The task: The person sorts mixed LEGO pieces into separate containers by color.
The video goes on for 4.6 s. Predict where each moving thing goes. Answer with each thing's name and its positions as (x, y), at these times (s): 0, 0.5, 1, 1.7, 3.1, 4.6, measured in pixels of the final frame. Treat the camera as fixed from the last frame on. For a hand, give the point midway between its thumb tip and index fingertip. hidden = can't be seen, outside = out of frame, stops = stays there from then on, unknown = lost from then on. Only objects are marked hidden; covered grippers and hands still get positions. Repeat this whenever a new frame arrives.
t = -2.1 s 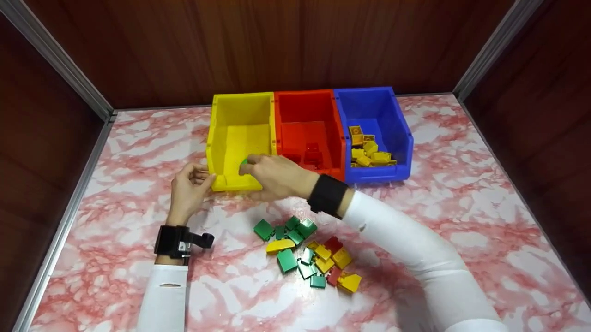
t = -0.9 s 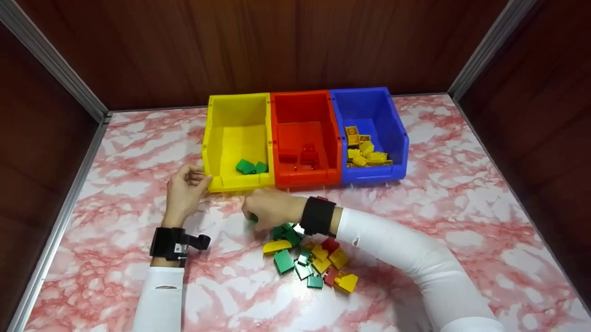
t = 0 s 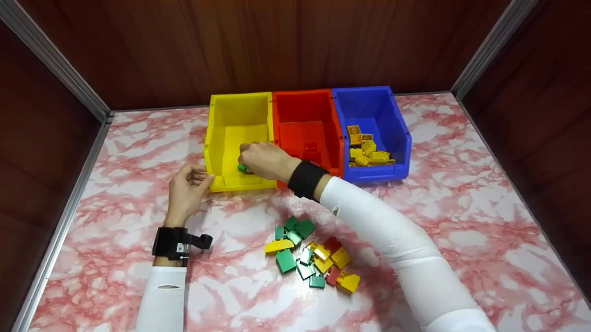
green LEGO brick: (306, 228) (306, 228) (306, 228) (306, 227) (318, 221) hidden
right hand: (250, 165) (252, 167) (269, 192) (312, 226) (320, 224) (238, 169)

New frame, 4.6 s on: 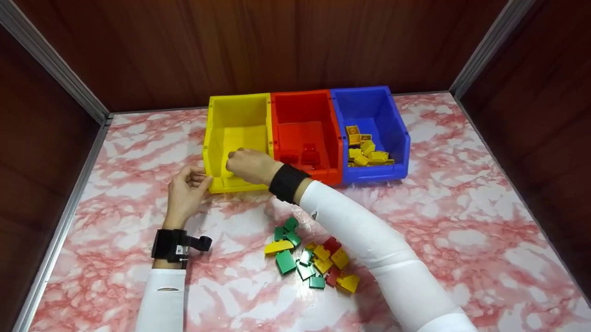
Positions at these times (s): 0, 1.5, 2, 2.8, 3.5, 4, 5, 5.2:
small yellow LEGO brick: (321, 253) (321, 253) (322, 246) (354, 190) (359, 143) (361, 143) hidden hidden
right hand: (237, 170) (321, 250) (323, 247) (356, 192) (362, 145) (362, 145) (328, 227) (325, 239)

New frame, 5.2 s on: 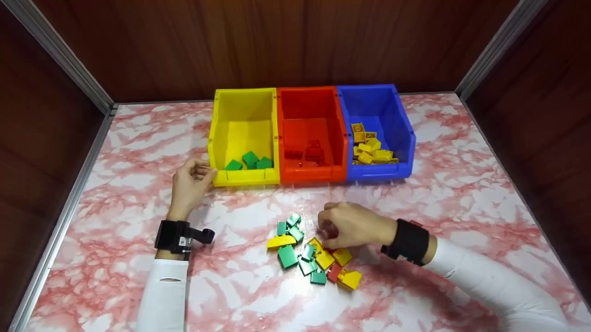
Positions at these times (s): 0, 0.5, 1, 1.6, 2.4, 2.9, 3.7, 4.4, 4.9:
red LEGO brick: (330, 236) (334, 225) (344, 222) (341, 225) (310, 163) (305, 158) (305, 163) stops
yellow LEGO brick: (343, 256) (343, 256) (343, 256) (343, 256) (343, 256) (343, 256) (343, 256) (344, 254) (350, 227)
right hand: (328, 235) (333, 230) (338, 217) (341, 229) (307, 165) (302, 157) (334, 215) (343, 258) (349, 232)

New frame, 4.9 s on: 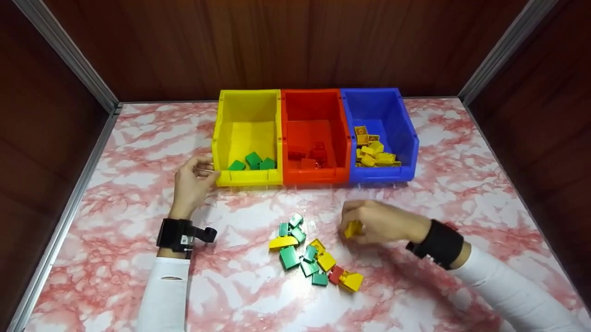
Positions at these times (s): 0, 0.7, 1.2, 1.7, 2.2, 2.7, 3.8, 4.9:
yellow LEGO brick: (353, 229) (379, 157) (380, 148) stops
yellow sloped LEGO brick: (352, 280) (352, 280) (352, 280) (352, 280) (352, 280) (349, 282) (374, 175) hidden
right hand: (351, 234) (377, 160) (378, 150) (365, 166) (346, 247) (347, 284) (369, 179) (365, 151)

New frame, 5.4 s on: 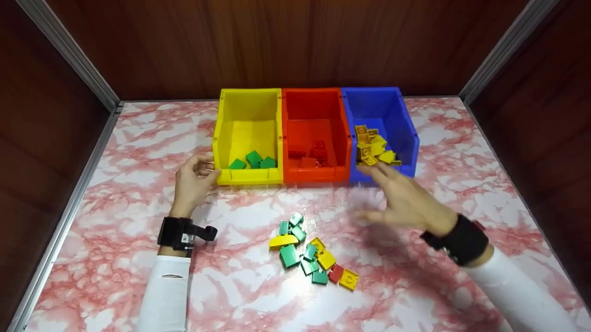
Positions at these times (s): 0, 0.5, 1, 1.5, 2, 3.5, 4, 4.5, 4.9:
flat yellow LEGO piece: (349, 279) (347, 280) (354, 268) (363, 235) (378, 172) (377, 156) stops
right hand: (359, 189) (350, 259) (356, 270) (362, 237) (378, 175) (343, 180) (317, 226) (318, 246) (312, 258)

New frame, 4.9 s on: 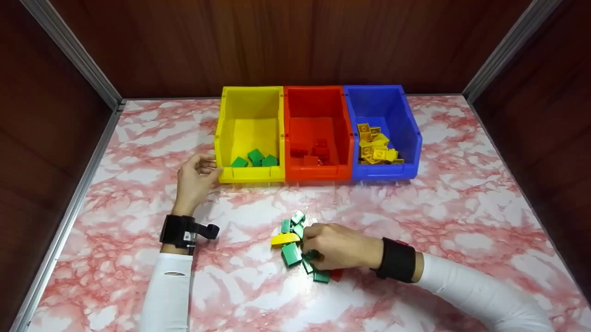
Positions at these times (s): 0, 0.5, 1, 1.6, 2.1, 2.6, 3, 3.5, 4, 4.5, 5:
small green LEGO brick: (311, 255) (301, 218) (260, 163) hidden hidden (247, 165) (247, 165) (247, 165) (247, 165) hidden hidden
small green LEGO brick: (297, 218) (297, 218) (297, 218) (297, 218) (297, 218) (297, 218) (297, 219) (290, 204) (263, 167) (254, 157) hidden
right hand: (314, 256) (297, 221) (260, 167) (251, 159) (260, 176) (295, 212) (297, 219) (288, 209) (264, 170) (259, 157) (256, 169)

